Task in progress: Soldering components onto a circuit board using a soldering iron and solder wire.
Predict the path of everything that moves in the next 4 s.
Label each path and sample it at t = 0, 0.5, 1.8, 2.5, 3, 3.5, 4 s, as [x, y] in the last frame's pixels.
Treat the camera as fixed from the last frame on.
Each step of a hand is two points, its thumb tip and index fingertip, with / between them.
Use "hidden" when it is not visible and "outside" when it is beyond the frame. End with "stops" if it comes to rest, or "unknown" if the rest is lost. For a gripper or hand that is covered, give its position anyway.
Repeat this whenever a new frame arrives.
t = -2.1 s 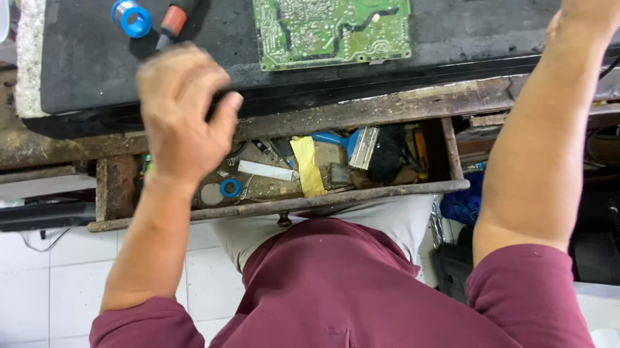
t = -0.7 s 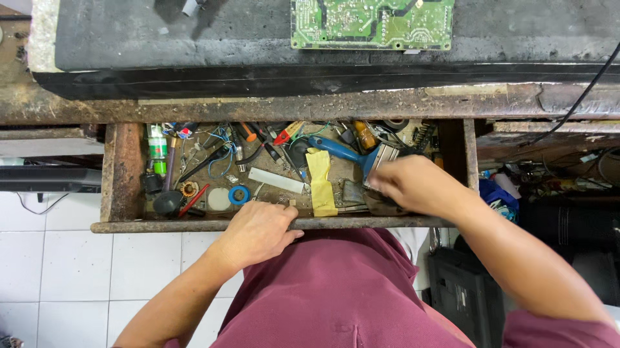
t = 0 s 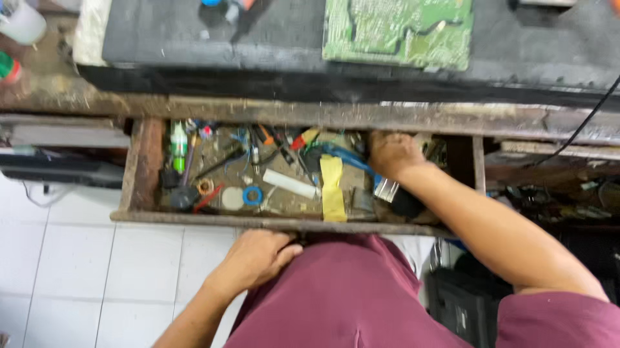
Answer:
wooden tool drawer: [304, 178] [304, 178] [307, 165] [319, 145] stops
yellow-handled screwdriver: [411, 152] [381, 146] [467, 154] [517, 152] [578, 121] [593, 79] [590, 69]
dark green circuit board with brown component side: [398, 24] [398, 24] [398, 24] [398, 24] outside outside outside
left hand: [300, 251]/[283, 255] [309, 242]/[293, 253] [315, 209]/[291, 224] [352, 80]/[372, 50] outside outside outside
right hand: [377, 154]/[377, 145] [398, 168]/[384, 160] [534, 141]/[524, 142] [547, 188]/[583, 168] [601, 170]/outside outside [559, 139]/[591, 122]

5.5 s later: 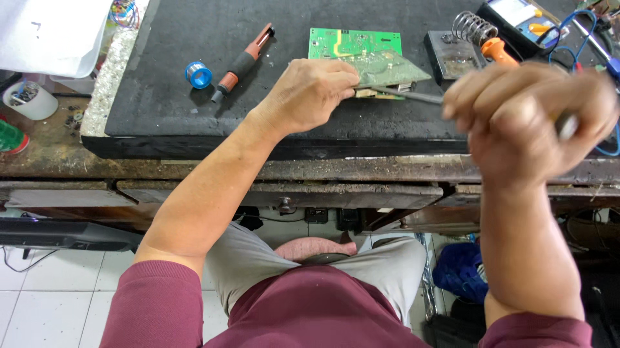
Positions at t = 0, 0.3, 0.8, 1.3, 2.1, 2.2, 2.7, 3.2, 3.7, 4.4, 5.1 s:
yellow-handled screwdriver: [448, 102] [444, 124] [436, 134] [443, 103] [412, 136] [436, 115] [456, 111] [434, 123] [407, 134] [420, 82] [405, 132]
dark green circuit board with brown component side: [370, 72] [366, 61] [367, 63] [369, 63] [370, 64] [368, 66] [366, 61] [365, 63] [365, 56] [367, 53] [365, 62]
small black and cream electronic component: [365, 94] [360, 76] [359, 79] [360, 84] [363, 79] [361, 87] [358, 78] [354, 79] [356, 71] [354, 82] [352, 94]
left hand: [348, 86]/[344, 86] [346, 75]/[348, 72] [346, 76]/[345, 75] [349, 86]/[349, 80] [347, 77]/[349, 72] [349, 81]/[349, 77] [343, 77]/[346, 72] [343, 76]/[345, 71] [343, 73]/[346, 66] [345, 74]/[347, 69] [348, 65]/[349, 61]
right hand: [505, 108]/[519, 124] [496, 162]/[489, 168] [489, 189]/[488, 185] [499, 125]/[503, 139] [439, 194]/[452, 198] [484, 154]/[484, 170] [530, 117]/[541, 140] [507, 156]/[500, 164] [426, 206]/[422, 199] [448, 103]/[459, 118] [437, 146]/[435, 162]

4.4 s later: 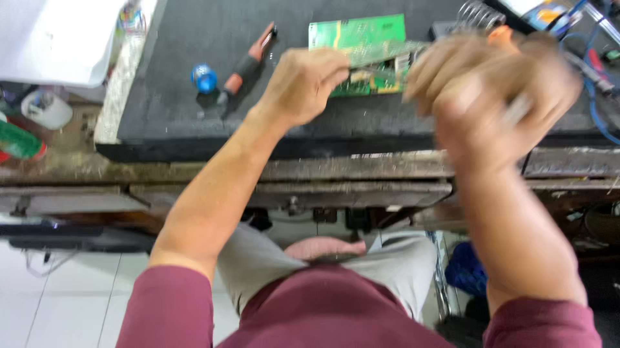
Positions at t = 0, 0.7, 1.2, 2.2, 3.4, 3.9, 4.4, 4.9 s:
yellow-handled screwdriver: [417, 83] [401, 131] [505, 87] [441, 54] hidden [582, 125] [548, 97] [548, 97]
dark green circuit board with brown component side: [368, 56] [365, 65] [356, 37] [341, 48] [338, 41] [336, 38] [357, 76] [341, 109]
small black and cream electronic component: [355, 85] [353, 96] [353, 96] [409, 16] hidden hidden hidden hidden
left hand: [346, 77]/[348, 73] [348, 69]/[349, 64] [332, 28]/[324, 29] [308, 38]/[304, 43] [316, 20]/[313, 18] [312, 13]/[311, 13] [326, 80]/[328, 79] [335, 158]/[331, 136]
right hand: [443, 102]/[456, 117] [438, 146]/[437, 161] [453, 70]/[470, 89] [414, 17]/[423, 23] unknown

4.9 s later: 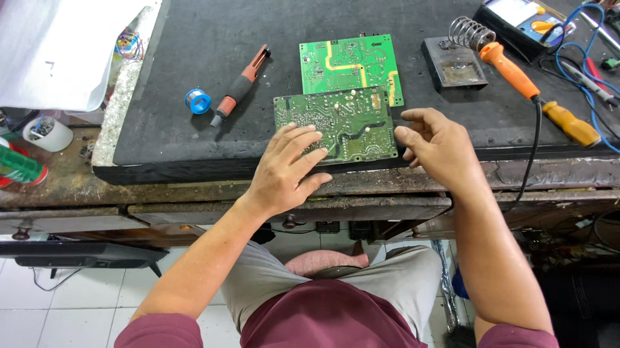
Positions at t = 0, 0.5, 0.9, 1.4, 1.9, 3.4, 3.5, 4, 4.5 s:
dark green circuit board with brown component side: [335, 126] [335, 128] [324, 158] [331, 251] [370, 87] [373, 97] [369, 97] stops
orange soldering iron: [494, 56] [494, 56] [494, 56] [494, 56] [494, 56] [536, 73] [531, 74] [482, 145] [466, 140]
red and black desoldering pump: [240, 87] [240, 87] [240, 87] [240, 87] [240, 87] [240, 87] [240, 87] [252, 69] [289, 105]
left hand: [331, 175]/[326, 153] [294, 120]/[273, 97] [289, 147]/[264, 106] [345, 228]/[344, 195] [317, 114]/[309, 97] [329, 133]/[332, 107] [328, 147]/[330, 114] [262, 81]/[244, 71] [312, 117]/[294, 100]
right hand: [399, 131]/[402, 119] [405, 151]/[408, 141] [368, 212]/[372, 197] [349, 222]/[340, 196] [414, 99]/[420, 100] [571, 83]/[572, 91] [570, 87]/[573, 96] [491, 165]/[520, 162] [459, 162]/[476, 140]

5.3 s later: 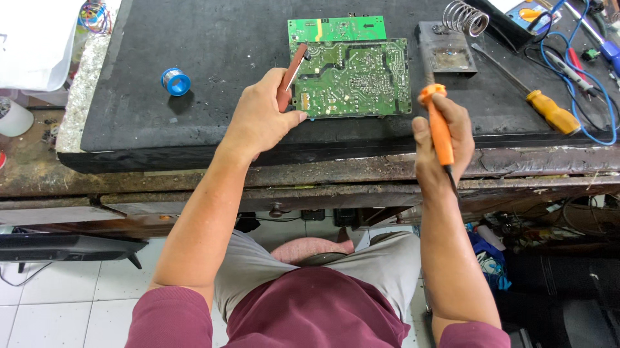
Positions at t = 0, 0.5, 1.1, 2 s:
orange soldering iron: [434, 99] [432, 120] [409, 133] [395, 139]
red and black desoldering pump: [285, 89] [257, 98] [262, 106] [263, 108]
left hand: [300, 121]/[292, 85] [268, 69]/[273, 74] [297, 90]/[285, 83] [297, 94]/[288, 85]
right hand: [418, 117]/[437, 97] [435, 136]/[451, 123] [421, 131]/[426, 135] [402, 147]/[413, 137]

